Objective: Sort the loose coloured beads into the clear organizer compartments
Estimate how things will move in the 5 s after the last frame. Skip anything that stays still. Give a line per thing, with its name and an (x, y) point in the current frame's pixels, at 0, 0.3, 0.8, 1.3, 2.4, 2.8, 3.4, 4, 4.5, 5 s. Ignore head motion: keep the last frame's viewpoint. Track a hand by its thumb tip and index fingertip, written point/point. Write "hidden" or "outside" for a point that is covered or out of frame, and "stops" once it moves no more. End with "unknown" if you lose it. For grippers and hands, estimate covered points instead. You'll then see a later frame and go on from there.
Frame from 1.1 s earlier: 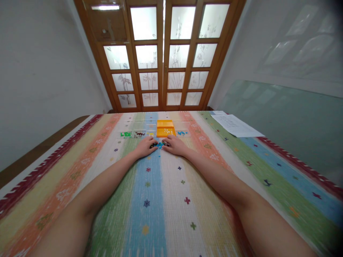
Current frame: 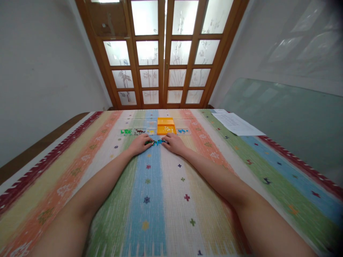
small white bead: hidden hidden hidden hidden hidden hidden (166, 136) (171, 127) hidden hidden
left hand: (153, 144)/(154, 143) (156, 146)/(157, 145) (156, 147)/(157, 147) (153, 141)/(153, 142) (154, 144)/(156, 145) (152, 144)/(155, 145) (154, 146)/(160, 145) (153, 143)/(156, 145) (149, 139)/(151, 140) (143, 139)/(148, 140)
right hand: (162, 143)/(162, 141) (162, 144)/(160, 143) (162, 144)/(161, 143) (160, 150)/(156, 149) (163, 144)/(162, 145) (162, 145)/(161, 146) (167, 138)/(166, 139) (173, 131)/(170, 127) (161, 146)/(158, 146) (163, 144)/(162, 145)

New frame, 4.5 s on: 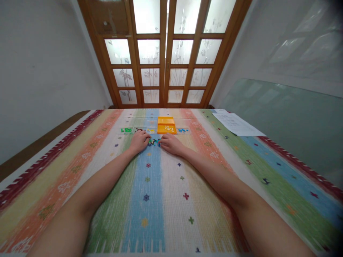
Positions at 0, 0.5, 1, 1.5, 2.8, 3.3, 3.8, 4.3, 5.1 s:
small blue bead: hidden hidden (165, 137) (183, 127) hidden hidden hidden hidden hidden
small dark brown bead: hidden hidden hidden (145, 144) (141, 131) hidden hidden hidden hidden
small green bead: hidden hidden hidden hidden hidden hidden (145, 141) (145, 141) (127, 129)
left hand: (149, 138)/(151, 139) (143, 138)/(149, 138) (144, 143)/(144, 143) (143, 145)/(141, 145) (141, 134)/(140, 135) (141, 133)/(141, 134) (143, 141)/(145, 142) (144, 143)/(146, 142) (129, 129)/(128, 129)
right hand: (161, 145)/(158, 144) (163, 143)/(162, 144) (167, 140)/(166, 141) (185, 127)/(184, 127) (182, 129)/(180, 129) (177, 131)/(175, 132) (176, 132)/(174, 133) stops

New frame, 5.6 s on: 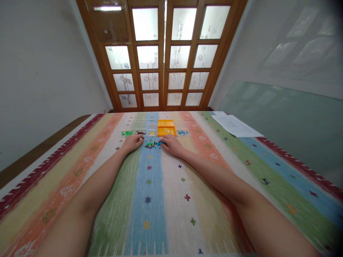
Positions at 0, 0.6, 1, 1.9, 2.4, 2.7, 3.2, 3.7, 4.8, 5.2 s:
small dark brown bead: hidden hidden hidden (149, 138) (141, 132) hidden hidden hidden hidden hidden
small white bead: hidden hidden hidden hidden hidden hidden hidden (153, 144) (169, 129) hidden
left hand: (143, 141)/(144, 140) (147, 143)/(148, 142) (154, 143)/(155, 142) (149, 138)/(149, 139) (141, 133)/(141, 133) (138, 133)/(138, 133) (142, 135)/(142, 135) (144, 136)/(144, 136) (146, 143)/(149, 143) (147, 144)/(149, 144)
right hand: (161, 144)/(160, 143) (156, 142)/(155, 143) (161, 137)/(159, 138) (163, 135)/(162, 137) (157, 140)/(156, 141) (154, 143)/(152, 142) (154, 145)/(153, 145) (154, 145)/(153, 145) (171, 130)/(168, 127) (167, 133)/(164, 131)

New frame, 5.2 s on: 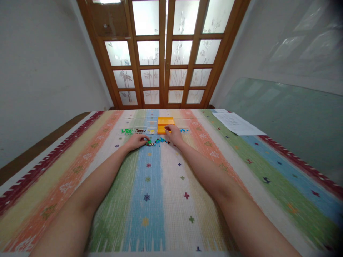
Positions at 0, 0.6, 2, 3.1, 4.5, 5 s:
left hand: (147, 142)/(149, 141) (142, 132)/(143, 131) (144, 131)/(146, 132) (143, 133)/(145, 133) (123, 129)/(121, 130) (142, 142)/(143, 142)
right hand: (167, 130)/(164, 129) (162, 134)/(160, 133) (158, 138)/(157, 138) stops

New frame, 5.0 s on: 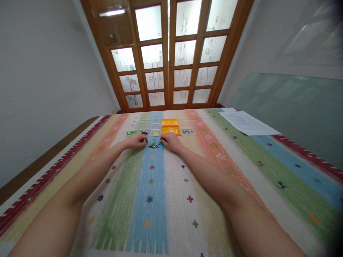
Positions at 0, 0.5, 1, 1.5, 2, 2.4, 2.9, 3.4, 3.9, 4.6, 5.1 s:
small green bead: hidden hidden hidden hidden hidden hidden hidden hidden (151, 138) (129, 131) hidden
left hand: (146, 145)/(147, 144) (148, 145)/(149, 146) (142, 132)/(142, 131) (144, 133)/(144, 134) (148, 138)/(150, 138) (150, 140)/(152, 140) (152, 139)/(153, 139) (155, 142)/(156, 142) (151, 138)/(151, 139) (130, 131)/(130, 130) (127, 132)/(129, 130)
right hand: (161, 140)/(161, 141) (161, 140)/(161, 141) (158, 143)/(158, 143) (152, 151)/(150, 151) (158, 141)/(157, 142) (161, 140)/(160, 140) (161, 139)/(157, 138) (163, 137)/(159, 137) (164, 138)/(161, 139) (160, 142)/(160, 143) (158, 142)/(160, 144)

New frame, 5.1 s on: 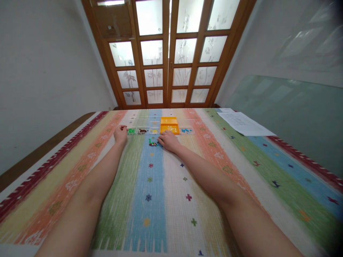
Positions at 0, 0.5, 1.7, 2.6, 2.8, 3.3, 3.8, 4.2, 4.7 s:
small green bead: hidden hidden hidden hidden (149, 137) (137, 127) hidden hidden hidden
left hand: (125, 129)/(127, 127) (153, 137)/(156, 137) (144, 130)/(146, 129) (149, 140)/(150, 140) (148, 139)/(149, 139) (137, 129)/(138, 128) (121, 128)/(122, 126) (121, 129)/(124, 127) (147, 140)/(151, 139)
right hand: (157, 140)/(159, 142) (163, 134)/(160, 135) (163, 135)/(160, 135) stops

